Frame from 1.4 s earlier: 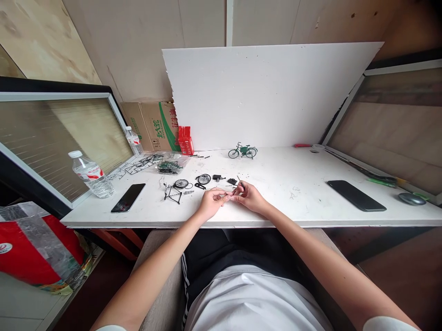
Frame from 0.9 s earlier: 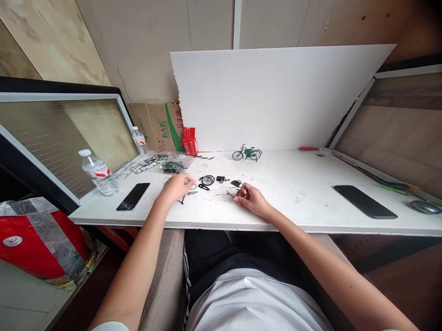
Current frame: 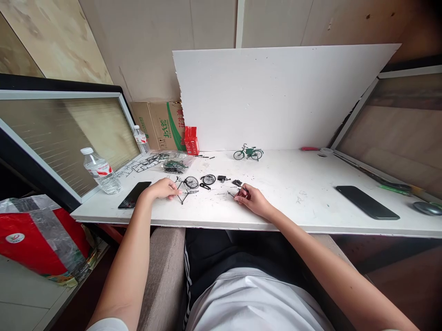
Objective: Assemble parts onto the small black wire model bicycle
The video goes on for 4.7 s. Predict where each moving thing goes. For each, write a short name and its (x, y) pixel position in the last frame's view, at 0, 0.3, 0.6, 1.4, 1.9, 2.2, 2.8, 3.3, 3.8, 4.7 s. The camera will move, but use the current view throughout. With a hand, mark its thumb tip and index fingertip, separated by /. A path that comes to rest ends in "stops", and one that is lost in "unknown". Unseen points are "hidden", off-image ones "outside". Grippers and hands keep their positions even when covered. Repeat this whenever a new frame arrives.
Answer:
black wire model bicycle frame with wheel: (185, 188) (191, 187) (193, 184) (220, 179) (235, 183) (239, 184) (240, 183) (241, 185) (238, 182) (237, 181)
small thin black screwdriver: (240, 191) (240, 191) (240, 190) (240, 188) (247, 187) (247, 186) (246, 188) (245, 189) (249, 188) (241, 192)
left hand: (185, 194)/(175, 195) (187, 189)/(180, 191) (187, 181)/(182, 182) (211, 181)/(211, 182) (231, 195)/(228, 191) (235, 197)/(231, 193) (233, 200)/(230, 194) (235, 201)/(230, 196) (232, 198)/(226, 193) (231, 198)/(228, 192)
right hand: (235, 197)/(246, 196) (235, 196)/(246, 196) (235, 197)/(245, 197) (237, 193)/(247, 194) (235, 196)/(243, 196) (234, 197)/(243, 196) (234, 197)/(242, 197) (234, 197)/(242, 197) (242, 185)/(241, 194) (234, 194)/(243, 197)

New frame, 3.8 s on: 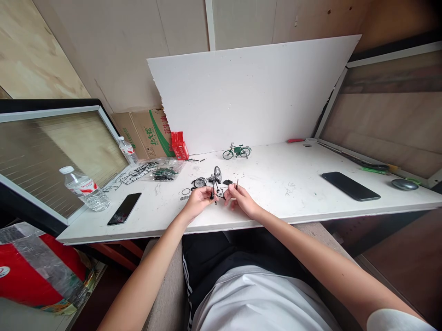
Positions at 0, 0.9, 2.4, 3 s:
small thin black screwdriver: (236, 187) (230, 192) (230, 188) (226, 189)
right hand: (229, 185)/(230, 194) (222, 195)/(232, 197) (228, 187)/(231, 198) (226, 189)/(227, 192)

